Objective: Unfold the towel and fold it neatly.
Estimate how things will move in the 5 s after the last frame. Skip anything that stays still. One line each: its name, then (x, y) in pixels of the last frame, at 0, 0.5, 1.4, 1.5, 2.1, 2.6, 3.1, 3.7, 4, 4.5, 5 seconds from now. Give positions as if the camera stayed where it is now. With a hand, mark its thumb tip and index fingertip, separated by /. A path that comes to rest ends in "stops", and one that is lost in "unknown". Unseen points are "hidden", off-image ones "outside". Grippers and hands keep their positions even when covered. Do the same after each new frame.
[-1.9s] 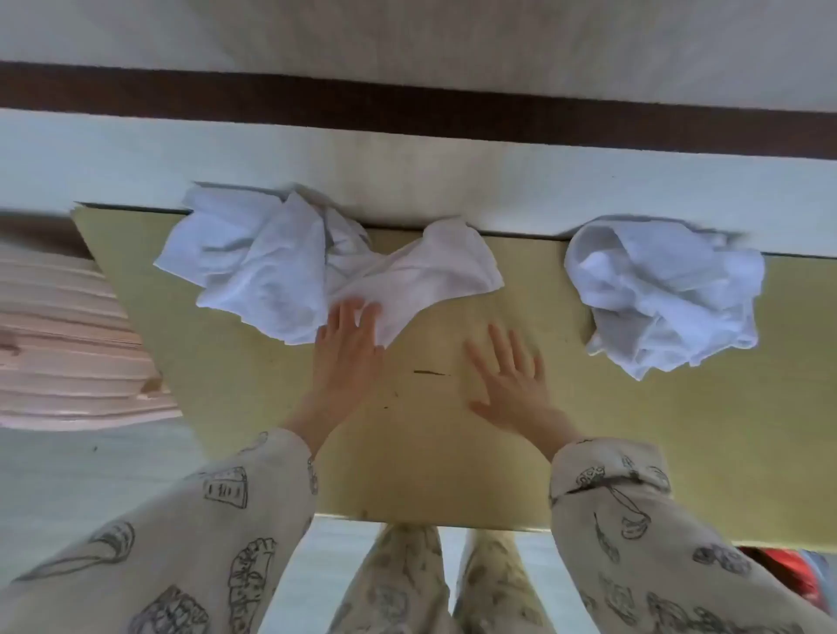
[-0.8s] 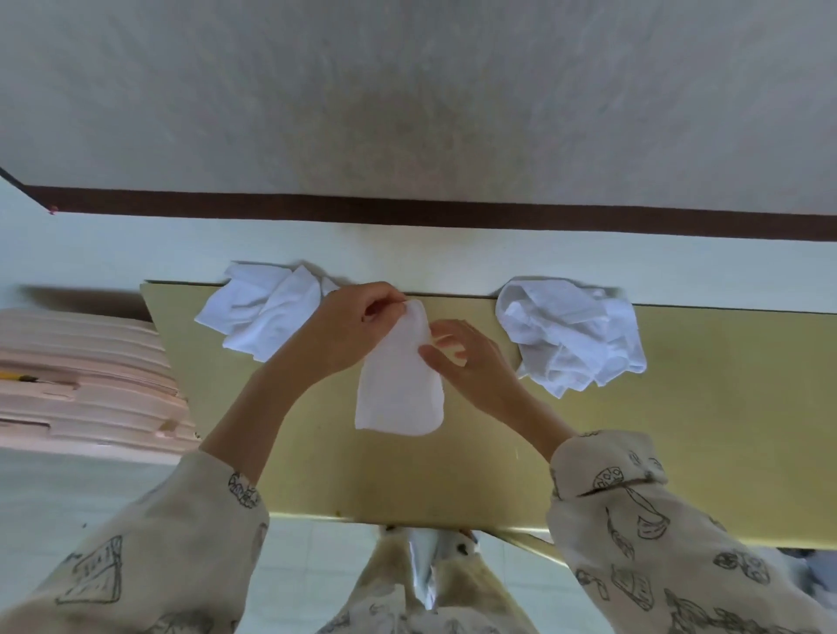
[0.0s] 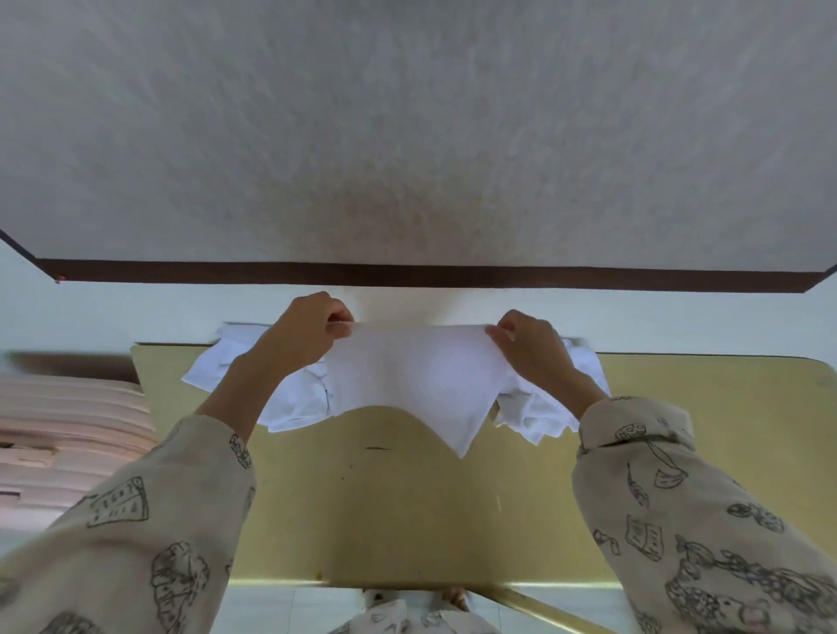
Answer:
small white towel: (418, 373) (428, 396) (429, 472) (429, 471) (427, 470) (426, 469) (429, 473) (429, 470) (429, 470) (426, 468) (418, 467)
left hand: (347, 322)/(347, 323) (354, 416)/(352, 415) (364, 438)/(367, 437) (362, 438)/(365, 436) (359, 436)/(361, 436) (398, 434)/(402, 435) (417, 434)/(415, 434) (409, 425)/(413, 428) (404, 427)/(409, 428) (413, 471)/(416, 448) (356, 458)/(344, 434)
right hand: (490, 323)/(499, 333) (511, 409)/(499, 409) (494, 437)/(494, 442) (491, 435)/(493, 439) (490, 427)/(494, 435) (479, 433)/(478, 428) (447, 431)/(447, 433) (449, 423)/(449, 425) (450, 424)/(450, 426) (437, 470)/(439, 444) (448, 468)/(456, 437)

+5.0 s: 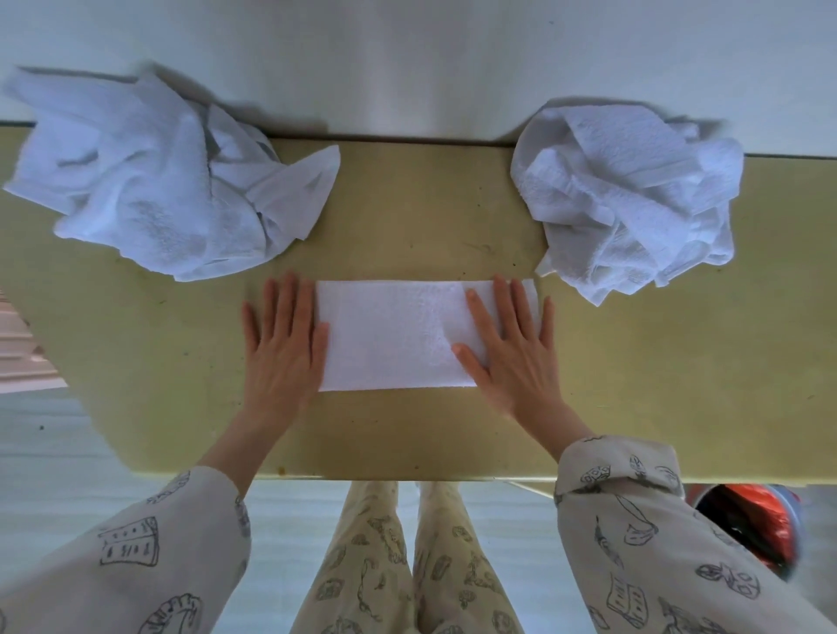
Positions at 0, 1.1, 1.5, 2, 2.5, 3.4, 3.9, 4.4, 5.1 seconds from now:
small white towel: (416, 335) (417, 325) (471, 324) (474, 325) (476, 328) (484, 326) (486, 327) (478, 325) (476, 330)
left hand: (320, 324)/(301, 284) (326, 305)/(327, 294) (486, 315)/(486, 297) (498, 327)/(507, 324) (469, 365)/(474, 325) (465, 357)/(467, 315) (463, 362)/(468, 314) (451, 296)/(449, 257) (453, 302)/(457, 282)
right hand: (461, 339)/(475, 291) (478, 313)/(472, 290) (533, 322)/(512, 318) (534, 324)/(515, 318) (515, 326)/(518, 337) (529, 339)/(531, 333) (517, 340)/(518, 307) (494, 341)/(503, 299) (493, 341)/(498, 297)

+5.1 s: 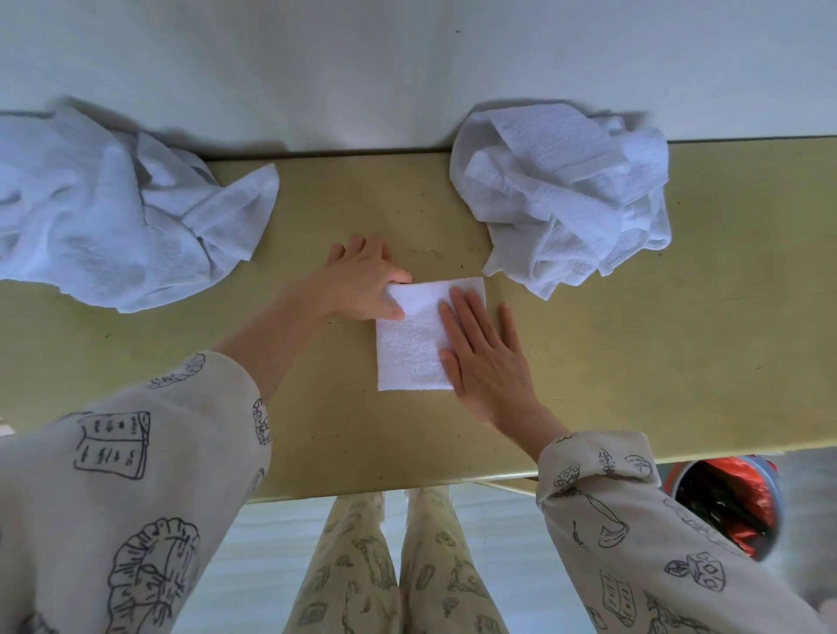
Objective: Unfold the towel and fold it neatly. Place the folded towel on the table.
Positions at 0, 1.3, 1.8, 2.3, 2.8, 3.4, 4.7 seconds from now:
small white towel: (430, 335) (425, 336) (423, 340) (415, 343) (323, 436) hidden hidden
left hand: (404, 309)/(408, 288) (408, 341)/(416, 313) (407, 344)/(387, 291) (395, 334)/(377, 344) (316, 405)/(309, 374) outside unknown
right hand: (447, 344)/(450, 300) (440, 347)/(443, 302) (440, 346)/(451, 291) (450, 325)/(472, 342) (391, 373)/(401, 365) outside unknown

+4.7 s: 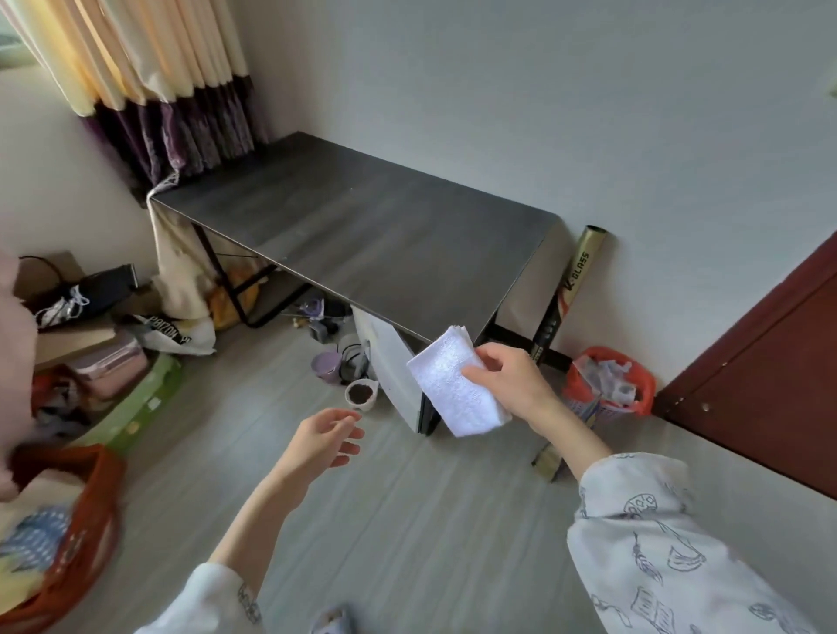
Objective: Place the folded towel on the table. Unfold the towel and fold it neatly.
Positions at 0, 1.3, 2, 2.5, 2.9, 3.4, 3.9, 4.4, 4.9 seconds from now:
small white towel: (456, 382) (403, 201) (388, 193) (390, 216) hidden hidden hidden hidden hidden
left hand: (350, 418)/(363, 421) (390, 229)/(391, 229) (381, 233)/(388, 230) (441, 347)/(450, 348) outside outside unknown
right hand: (464, 370)/(465, 370) (424, 240)/(422, 244) (428, 252)/(430, 257) (471, 399)/(472, 400) outside unknown

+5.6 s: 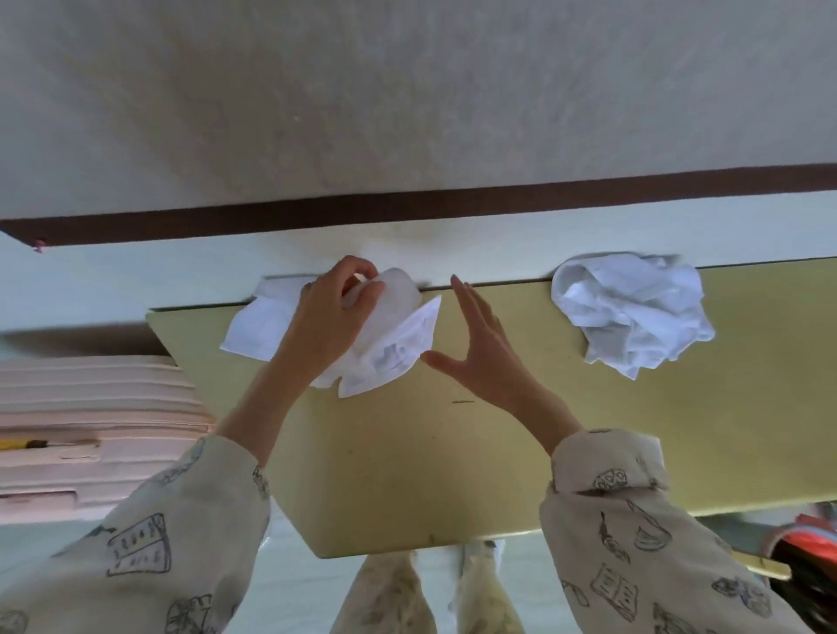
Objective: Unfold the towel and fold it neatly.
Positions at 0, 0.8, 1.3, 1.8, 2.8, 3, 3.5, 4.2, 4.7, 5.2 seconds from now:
small white towel: (373, 311) (552, 384) (590, 361) (584, 377) (523, 432) (520, 466) (507, 442) stops
left hand: (377, 277)/(377, 276) (484, 367)/(488, 336) (564, 343)/(525, 283) (544, 346)/(542, 349) (459, 484)/(458, 494) (449, 502)/(450, 512) (441, 402)/(440, 397) (438, 392)/(436, 396) (434, 393)/(429, 388) (500, 398)/(499, 394)
right hand: (423, 350)/(456, 273) (603, 335)/(587, 342) (617, 278)/(603, 299) (665, 271)/(653, 286) (622, 461)/(608, 455) (610, 478)/(598, 473) (585, 415)/(586, 415) (585, 405)/(585, 408) (579, 396)/(587, 393) (530, 399)/(533, 398)

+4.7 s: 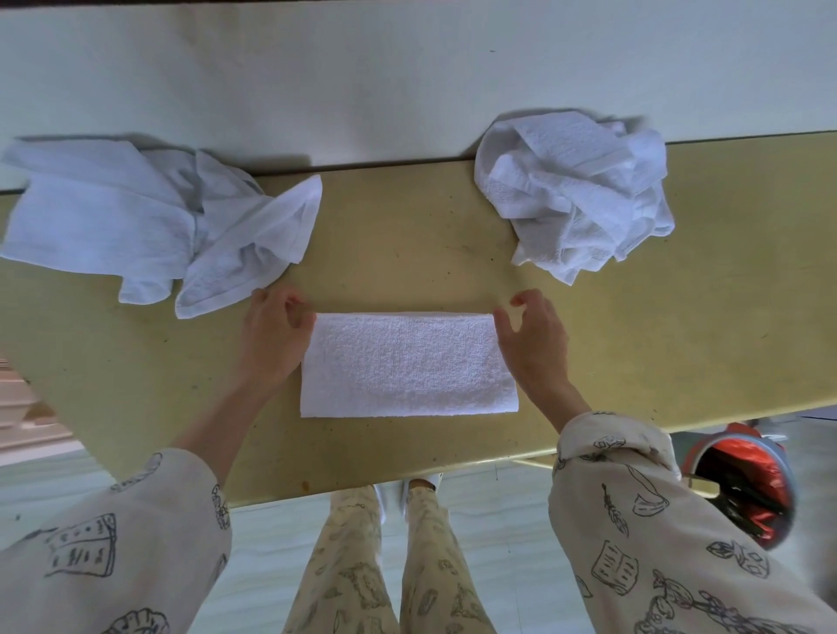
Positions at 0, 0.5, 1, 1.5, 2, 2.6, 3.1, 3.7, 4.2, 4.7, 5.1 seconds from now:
small white towel: (408, 365) (409, 366) (410, 366) (408, 360) (408, 353) (407, 351) (408, 353) (404, 350) (394, 350) (403, 349) (417, 350)
left hand: (310, 310)/(305, 303) (399, 314)/(400, 309) (410, 318)/(405, 313) (402, 305)/(406, 305) (402, 302)/(407, 301) (403, 289)/(397, 292) (378, 294)/(392, 299) (378, 340)/(390, 315) (307, 323)/(298, 290) (321, 321)/(301, 326) (338, 306)/(328, 292)
right hand: (499, 308)/(510, 304) (438, 314)/(443, 313) (440, 305)/(443, 307) (445, 300)/(444, 299) (453, 301)/(447, 299) (450, 293)/(450, 300) (462, 309)/(460, 310) (419, 348)/(421, 316) (429, 346)/(440, 306) (426, 345)/(438, 306) (468, 334)/(467, 312)

